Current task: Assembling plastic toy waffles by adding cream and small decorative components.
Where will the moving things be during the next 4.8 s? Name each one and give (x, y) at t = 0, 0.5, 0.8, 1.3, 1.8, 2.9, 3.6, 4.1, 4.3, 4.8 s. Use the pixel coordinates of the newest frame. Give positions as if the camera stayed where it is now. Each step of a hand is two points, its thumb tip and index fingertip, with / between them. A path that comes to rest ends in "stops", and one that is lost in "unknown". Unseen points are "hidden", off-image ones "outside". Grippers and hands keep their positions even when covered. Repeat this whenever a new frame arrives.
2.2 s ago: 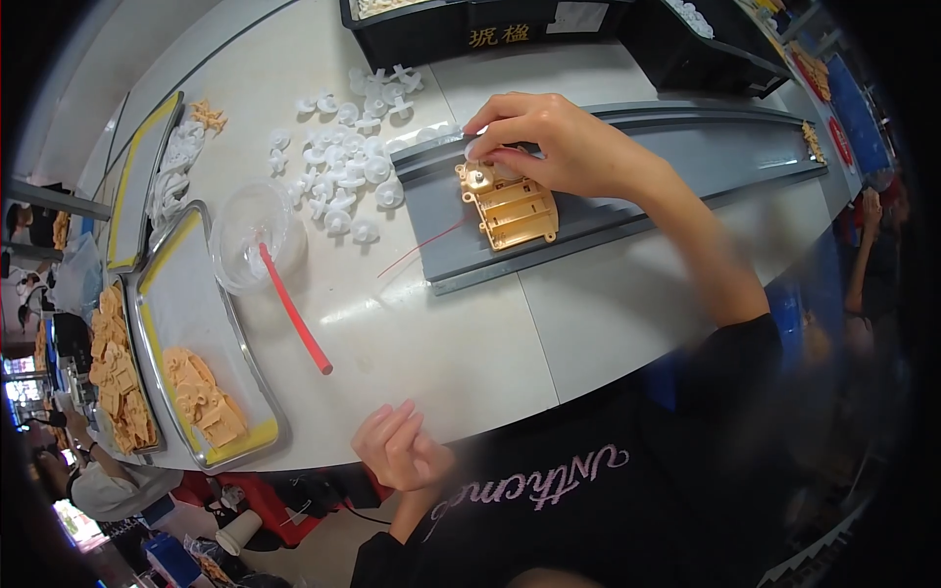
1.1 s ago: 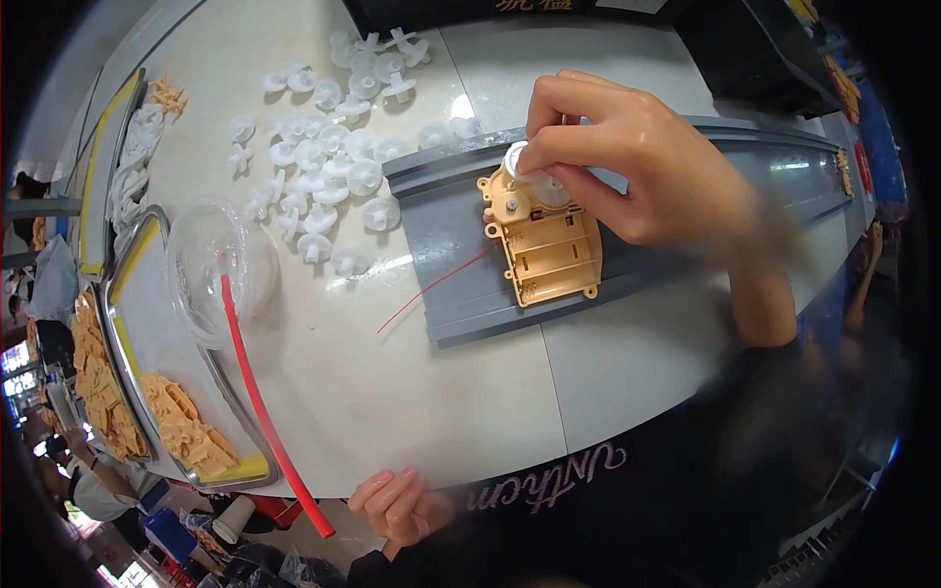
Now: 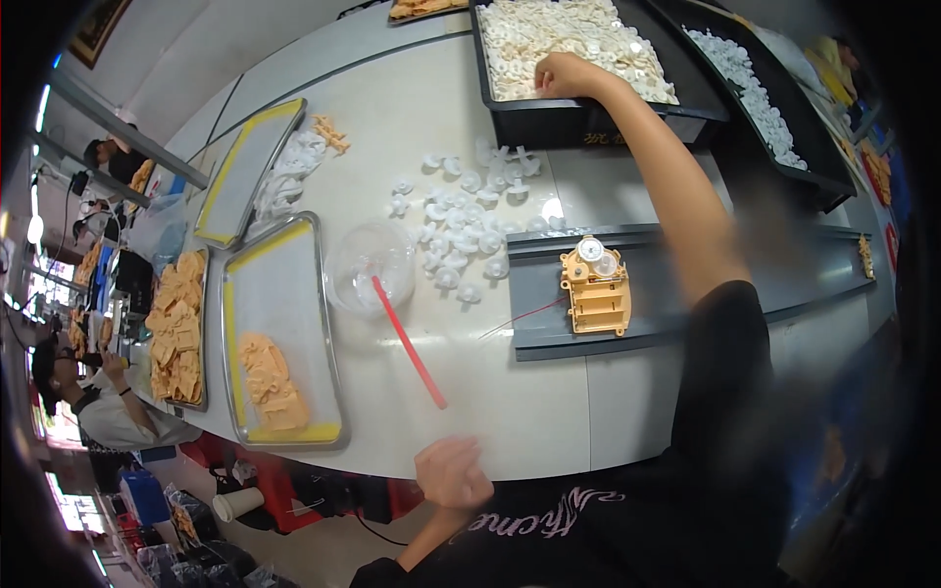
white plastic disc gear: hidden (562, 62) (581, 67) (543, 403) (603, 261) (593, 255) hidden hidden hidden hidden
long red applicator stick: (407, 343) (407, 343) (407, 343) (407, 343) (407, 343) (407, 343) (405, 346) (325, 321) (335, 317) (379, 298)
left hand: (466, 461)/(474, 453) (476, 458)/(485, 448) (469, 449)/(478, 443) (533, 414)/(525, 396) (518, 389)/(522, 377) (535, 396)/(544, 388) (523, 392)/(525, 375) (529, 391)/(530, 363) (555, 398)/(566, 385) (573, 409)/(579, 398)
right hand: (541, 95)/(539, 87) (565, 62)/(571, 59) (589, 69)/(588, 61) (559, 417)/(548, 405) (612, 254)/(606, 244) (606, 258)/(596, 250) (444, 391)/(396, 318) (337, 335)/(346, 317) (351, 283)/(369, 273) (356, 286)/(396, 287)

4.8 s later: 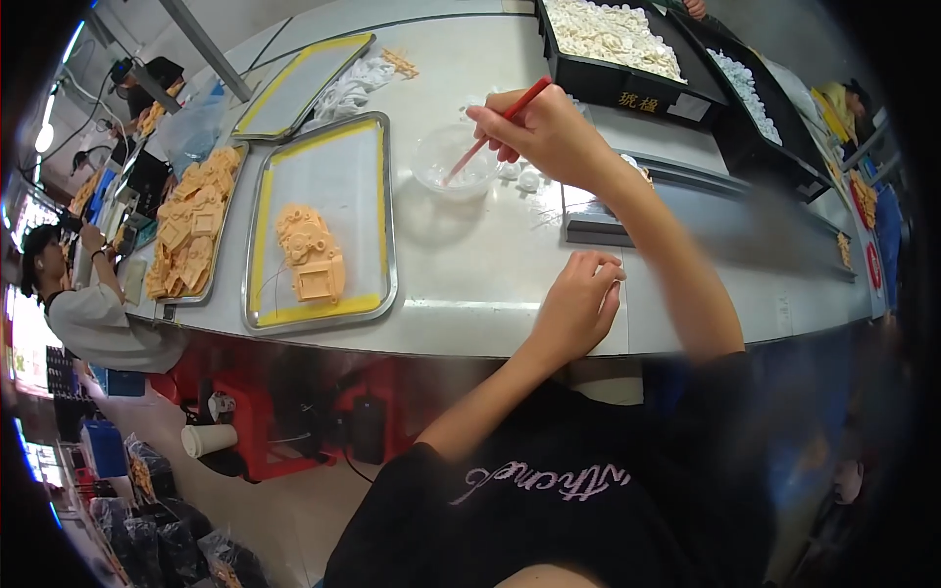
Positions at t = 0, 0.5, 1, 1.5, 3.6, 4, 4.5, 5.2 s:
orange plastic gearbox housing with red wire: (635, 171) (635, 171) (635, 171) (635, 171) (690, 323) (683, 409) (673, 421) (679, 424)
long red applicator stick: (497, 126) (644, 138) (717, 235) (696, 255) (555, 182) stops
orange plastic gearbox cover: hidden hidden hidden hidden (756, 445) (695, 439) (709, 429) (673, 420)
right hand: (474, 118)/(494, 139) (684, 125)/(653, 133) (741, 237)/(722, 231) (694, 269)/(696, 255) (644, 342)/(695, 286) (706, 429)/(714, 429) (709, 432)/(718, 429) (676, 438)/(689, 428)

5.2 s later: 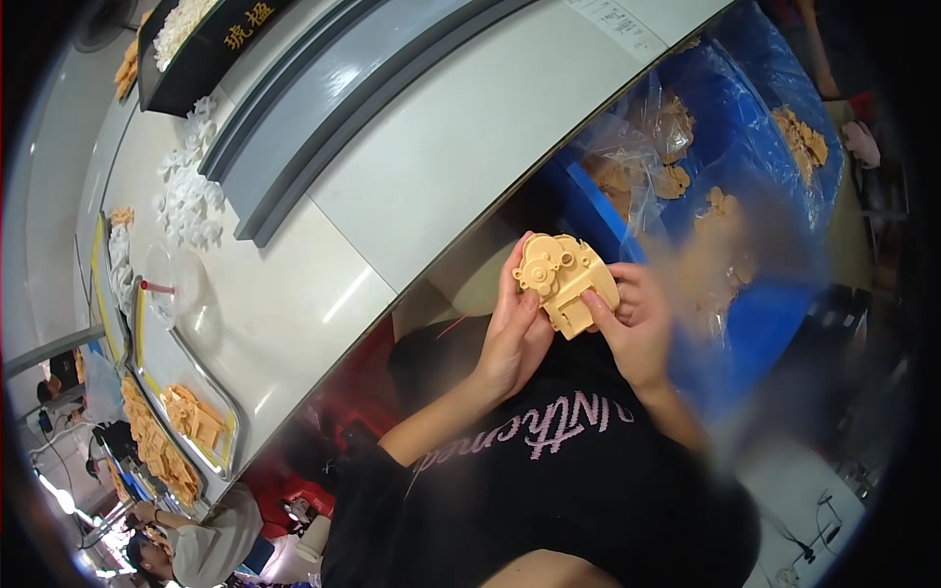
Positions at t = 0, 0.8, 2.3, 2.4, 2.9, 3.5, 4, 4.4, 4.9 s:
orange plastic gearbox housing with red wire: (570, 287) (556, 300) (545, 278) (545, 278) (540, 279) (549, 290) (550, 297) (544, 304) (537, 302)
orange plastic gearbox cover: (565, 282) (554, 300) (549, 278) (549, 279) (541, 279) (551, 291) (553, 300) (549, 308) (546, 315)
left hand: (532, 287)/(529, 235) (533, 310)/(526, 253) (511, 274)/(520, 231) (509, 275)/(521, 231) (527, 281)/(514, 239) (531, 289)/(524, 250) (532, 302)/(523, 269) (529, 312)/(519, 275) (538, 334)/(515, 287)
right hand: (588, 297)/(602, 269) (568, 288)/(570, 262) (546, 303)/(547, 232) (547, 303)/(547, 232) (542, 309)/(539, 238) (557, 268)/(554, 251) (553, 283)/(554, 264) (552, 292)/(556, 267) (545, 313)/(558, 279)

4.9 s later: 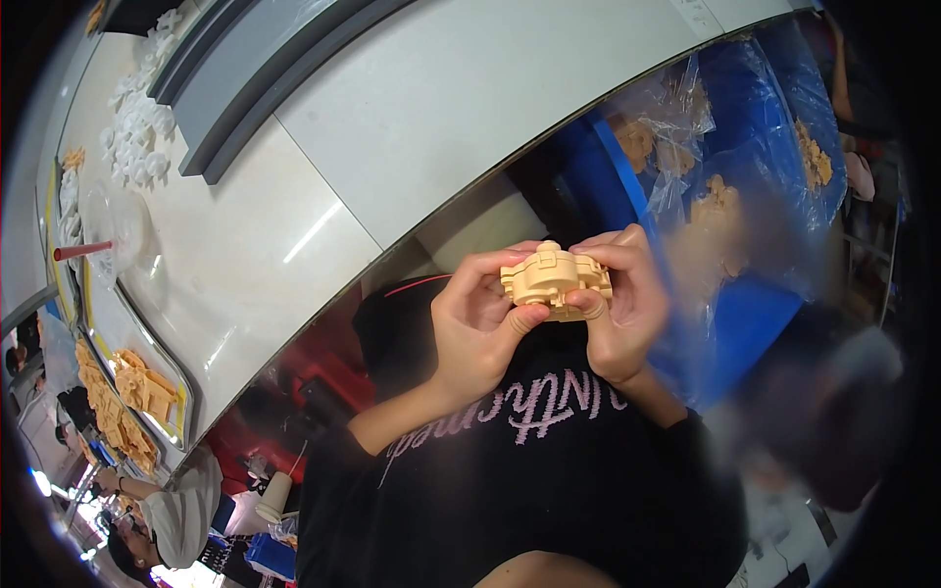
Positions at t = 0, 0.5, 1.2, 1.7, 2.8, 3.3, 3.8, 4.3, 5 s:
orange plastic gearbox housing with red wire: (556, 276) (559, 279) (547, 283) (532, 275) (503, 281) (455, 309) (451, 310) (452, 313) (426, 336)
orange plastic gearbox cover: (556, 290) (558, 293) (549, 297) (533, 291) (503, 281) (455, 309) (451, 310) (452, 313) (428, 351)
left hand: (548, 312)/(527, 254) (547, 312)/(528, 252) (552, 323)/(529, 260) (524, 307)/(499, 245) (509, 325)/(472, 276) (487, 346)/(436, 299) (489, 334)/(435, 287) (496, 339)/(460, 292) (439, 384)/(399, 320)
right hand: (560, 289)/(580, 252) (566, 295)/(582, 255) (570, 308)/(577, 257) (545, 297)/(560, 251) (549, 270)/(534, 223) (491, 289)/(476, 259) (482, 297)/(469, 274) (486, 307)/(468, 307) (454, 350)/(453, 304)

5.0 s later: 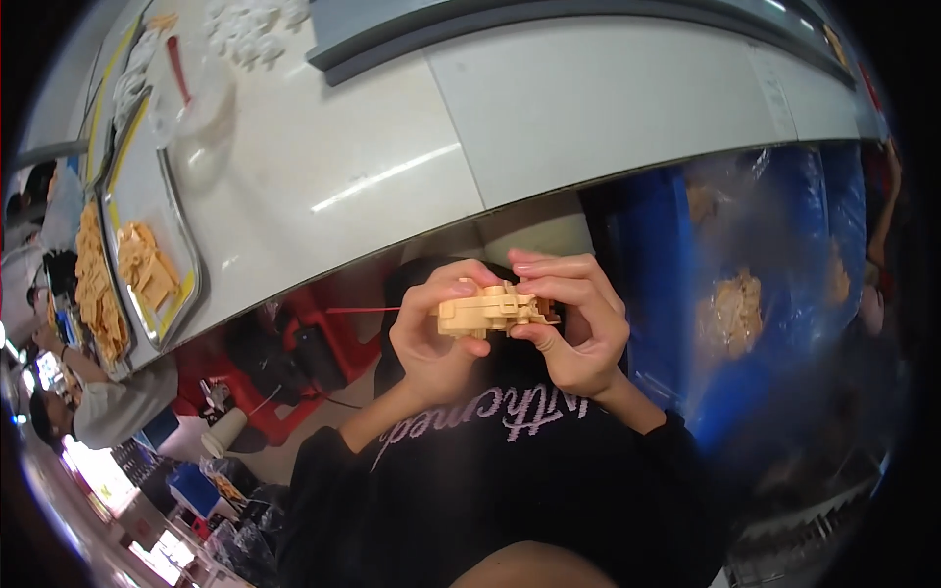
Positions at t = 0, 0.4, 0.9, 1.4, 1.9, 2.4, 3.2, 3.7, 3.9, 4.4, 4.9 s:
orange plastic gearbox housing with red wire: (491, 306) (509, 306) (506, 299) (502, 298) (444, 226) (404, 272) (138, 280) hidden hidden hidden (132, 289)
orange plastic gearbox cover: (488, 320) (507, 318) (507, 312) (507, 308) (444, 226) (404, 272) (138, 280) hidden hidden hidden (132, 289)
orange plastic gearbox housing with red wire: hidden hidden hidden hidden hidden hidden hidden hidden hidden (823, 47) (791, 30)
orange plastic gearbox housing: hidden hidden hidden hidden hidden hidden hidden hidden hidden (835, 54) (812, 39)
left hand: (490, 355)/(468, 283) (502, 365)/(475, 287) (525, 341)/(491, 261) (509, 323)/(481, 256) (446, 306)/(358, 215) (416, 318)/(322, 265) (147, 288)/(131, 302) (154, 339)/(153, 359) (160, 351)/(163, 358) (180, 354)/(179, 357) (179, 348)/(183, 354)
right hand: (510, 328)/(526, 284) (524, 330)/(536, 292) (529, 318)/(537, 266) (518, 319)/(532, 279) (484, 251)/(473, 207) (450, 291)/(435, 248) (700, 214)/(705, 188) (852, 104)/(850, 98) unknown

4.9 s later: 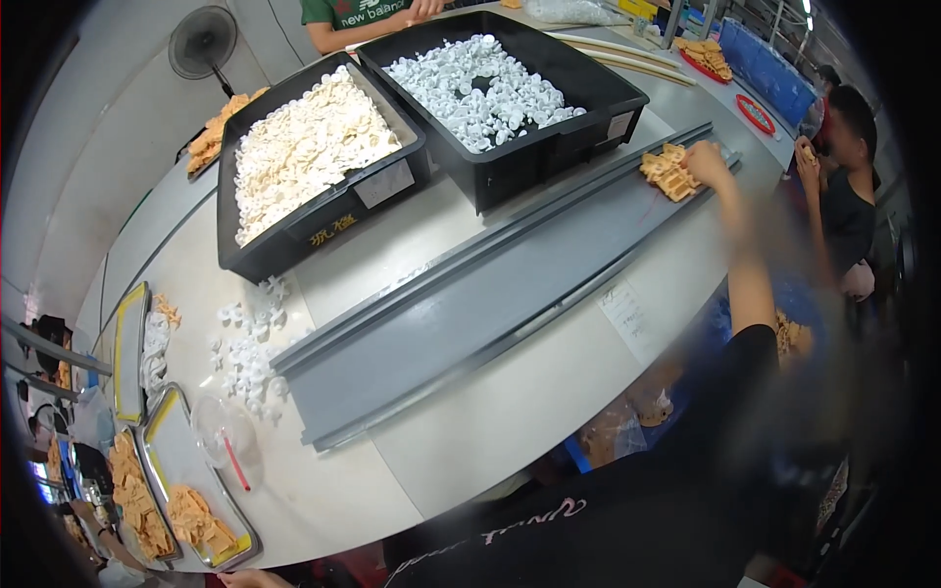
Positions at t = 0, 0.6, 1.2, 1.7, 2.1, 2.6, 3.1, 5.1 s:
orange plastic gearbox housing with red wire: (666, 176) (529, 252) (397, 329) (333, 382) stops
orange plastic gearbox housing: (687, 165) (570, 235) (427, 321) (350, 398) stops
small white plastic gear with shaft: hidden hidden hidden hidden hidden (278, 336) (271, 327) (340, 339)
left hand: (220, 563)/(222, 567) (221, 567)/(224, 570) (227, 565)/(226, 570) (230, 566)/(226, 569) (232, 564)/(227, 565) (231, 565)/(227, 564) (231, 565)/(226, 564) (325, 406)/(318, 396)
right hand: (687, 165)/(686, 165) (590, 228)/(569, 232) (455, 309)/(446, 307) (281, 352)/(278, 338) (287, 357)/(280, 329) (279, 339)/(278, 332) (271, 334)/(269, 326) (348, 342)/(352, 334)

